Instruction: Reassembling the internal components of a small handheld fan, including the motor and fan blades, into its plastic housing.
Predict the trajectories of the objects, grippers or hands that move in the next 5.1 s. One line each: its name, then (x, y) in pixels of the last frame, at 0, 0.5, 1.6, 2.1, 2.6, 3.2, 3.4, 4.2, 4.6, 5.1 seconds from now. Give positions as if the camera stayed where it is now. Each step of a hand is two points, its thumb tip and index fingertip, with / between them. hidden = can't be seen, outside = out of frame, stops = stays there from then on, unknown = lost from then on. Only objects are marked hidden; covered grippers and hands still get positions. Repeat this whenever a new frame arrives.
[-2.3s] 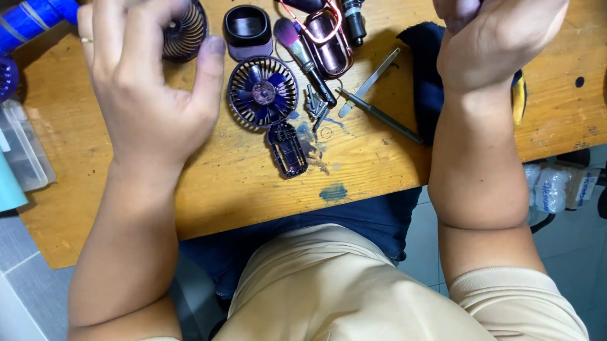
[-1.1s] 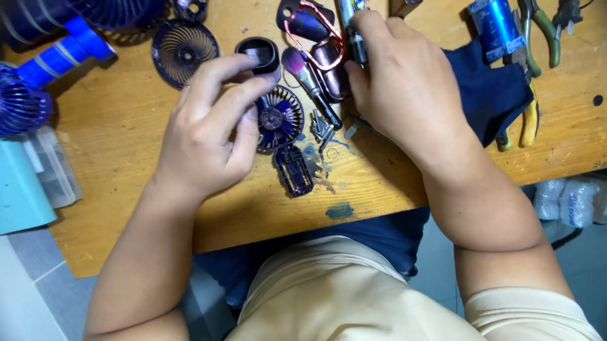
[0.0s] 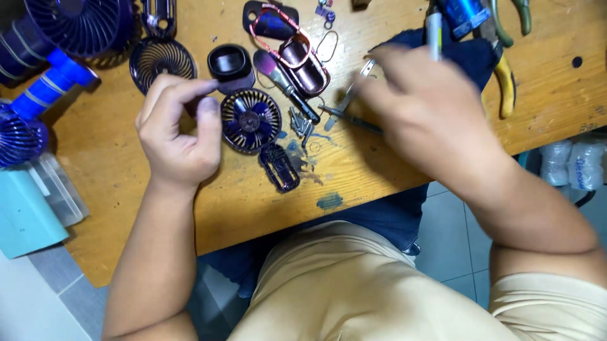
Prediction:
metal tweezers: (349, 94) (346, 76) outside hidden hidden (336, 106) (338, 111) (327, 137) (326, 143) (325, 147)
slim dark precision screwdriver: (356, 120) (360, 82) (320, 99) stops
tiny dark switch piece: hidden hidden outside hidden hidden (276, 107) (280, 119) (273, 121) (274, 126) (274, 128)
left hand: (208, 98)/(213, 88) (196, 85)/(198, 73) (192, 82)/(198, 72) (198, 80)/(203, 70) (206, 85)/(207, 70) (236, 109)/(214, 118) (239, 133)/(270, 105) (274, 127)/(277, 119) (267, 130)/(282, 116) (267, 130)/(285, 117)
right hand: (387, 88)/(364, 67) (373, 58)/(360, 51) outside outside unknown

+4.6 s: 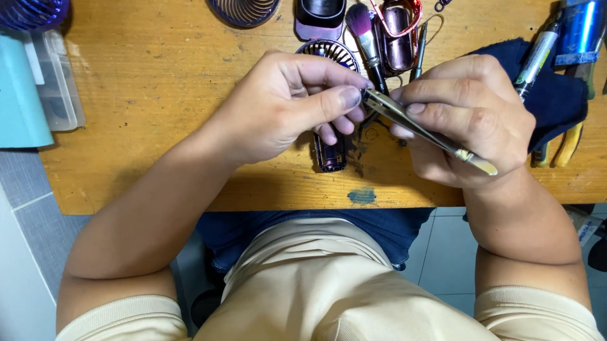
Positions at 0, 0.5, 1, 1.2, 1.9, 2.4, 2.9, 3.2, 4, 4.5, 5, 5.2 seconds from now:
purple fan housing with blades and open handle: (329, 142) (329, 142) (329, 142) (329, 142) (324, 97) (333, 49) (376, 54) (374, 57) (375, 59) (378, 62) (383, 64) (379, 59)
metal tweezers: (430, 133) (427, 137) (428, 138) (427, 137) (431, 127) (448, 132) (423, 135) (427, 124) (427, 123) (432, 122) (453, 124) (491, 124)
left hand: (354, 97)/(370, 87) (356, 97)/(372, 89) (355, 97)/(371, 90) (356, 97)/(373, 88) (331, 143)/(285, 158) (307, 91)/(305, 102) (337, 107)/(348, 73) (337, 99)/(357, 68) (363, 95)/(358, 69) (355, 90)/(359, 76) (360, 91)/(374, 68) (351, 85)/(372, 56)
right hand: (402, 123)/(414, 116) (395, 125)/(415, 120) (392, 129)/(416, 119) (394, 133)/(415, 119) (397, 115)/(418, 108) (412, 126)/(432, 113) (394, 126)/(413, 114) (394, 112)/(415, 109) (392, 112)/(412, 104) (395, 111)/(416, 103) (416, 114)/(430, 101) (462, 120)/(476, 105)

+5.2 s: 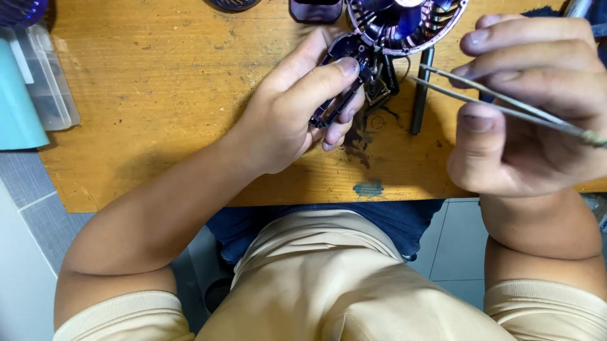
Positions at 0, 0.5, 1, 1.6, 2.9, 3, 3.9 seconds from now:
purple fan housing with blades and open handle: (381, 36) (384, 33) (385, 32) (386, 29) (373, 23) (376, 26) (370, 21)
metal tweezers: (512, 107) (455, 132) (449, 130) (457, 130) (464, 150) (458, 152) (484, 145)
left hand: (350, 67)/(374, 33) (348, 62)/(372, 39) (351, 67)/(373, 39) (351, 65)/(372, 37) (353, 70)/(359, 80) (355, 74)/(359, 85) (366, 83)/(364, 82)
right hand: (477, 103)/(494, 85) (417, 115)/(436, 107) (407, 111)/(428, 104) (416, 111)/(435, 101) (426, 135)/(445, 116) (425, 139)/(443, 120) (439, 131)/(455, 117)

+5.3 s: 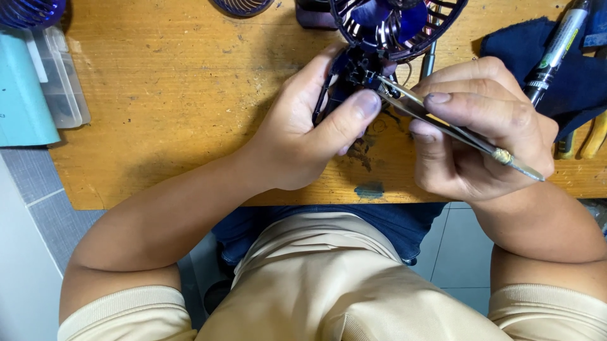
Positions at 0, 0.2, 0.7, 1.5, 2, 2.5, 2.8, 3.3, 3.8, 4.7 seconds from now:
purple fan housing with blades and open handle: (379, 40) (378, 40) (380, 44) (376, 45) (377, 46) (381, 48) (381, 49) (393, 58) (387, 59) (381, 54)
metal tweezers: (460, 130) (459, 133) (473, 120) (451, 139) (434, 148) (448, 146) (451, 145) (473, 133) (480, 119) hidden
tiny dark switch piece: (373, 81) (374, 80) (375, 81) (373, 81) (374, 82) (377, 84) (380, 87) (384, 92) (387, 91) hidden
left hand: (372, 98)/(381, 69) (368, 91)/(377, 77) (384, 115)/(386, 65) (383, 113)/(381, 63) (384, 114)/(383, 62) (382, 115)/(386, 66) (372, 115)/(381, 74) (374, 119)/(380, 94) (376, 117)/(381, 69) (361, 91)/(372, 95)
right hand: (421, 118)/(436, 100) (420, 119)/(435, 101) (434, 115)/(453, 96) (418, 122)/(436, 109) (402, 131)/(420, 121) (410, 130)/(423, 119) (414, 127)/(432, 117) (429, 120)/(443, 102) (439, 111)/(449, 92) (503, 123)/(486, 99)

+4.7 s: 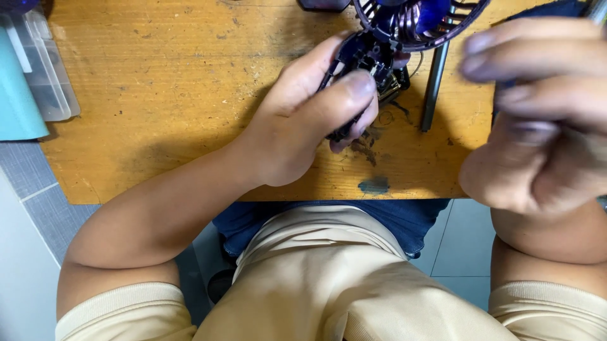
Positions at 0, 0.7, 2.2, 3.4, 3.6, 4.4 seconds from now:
purple fan housing with blades and open handle: (391, 40) (396, 44) (400, 7) (421, 14) (432, 17) (425, 54)
metal tweezers: hidden (444, 130) (380, 134) (603, 63) (582, 75) (517, 152)
left hand: (367, 83)/(380, 86) (365, 92)/(395, 46) (363, 51)/(393, 54) (360, 87)/(394, 62) (369, 83)/(391, 64) (363, 106)/(379, 83)
right hand: (529, 119)/(510, 92) (388, 90)/(407, 70) (399, 105)/(387, 77) (551, 59)/outside (510, 49)/outside (478, 124)/outside

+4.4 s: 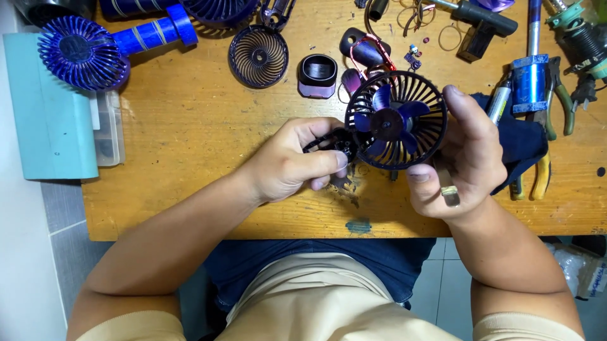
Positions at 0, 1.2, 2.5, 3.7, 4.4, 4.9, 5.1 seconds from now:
purple fan housing with blades and open handle: (382, 128) (359, 88) (382, 109) (372, 94) (355, 95) (335, 100) (324, 120)
metal tweezers: (448, 189) (426, 169) (426, 197) (485, 148) (454, 152) (436, 158) (434, 159)
left hand: (345, 161)/(355, 146) (332, 137)/(362, 140) (348, 160)/(365, 145) (348, 144)/(341, 159) (341, 136)/(341, 153) (342, 131)/(364, 130) (360, 151)/(381, 119)
right hand: (420, 171)/(460, 99) (397, 156)/(403, 150) (395, 179)/(405, 170) (468, 151)/(454, 133) (434, 158)/(420, 141) (409, 156)/(408, 141) (406, 160)/(409, 144)

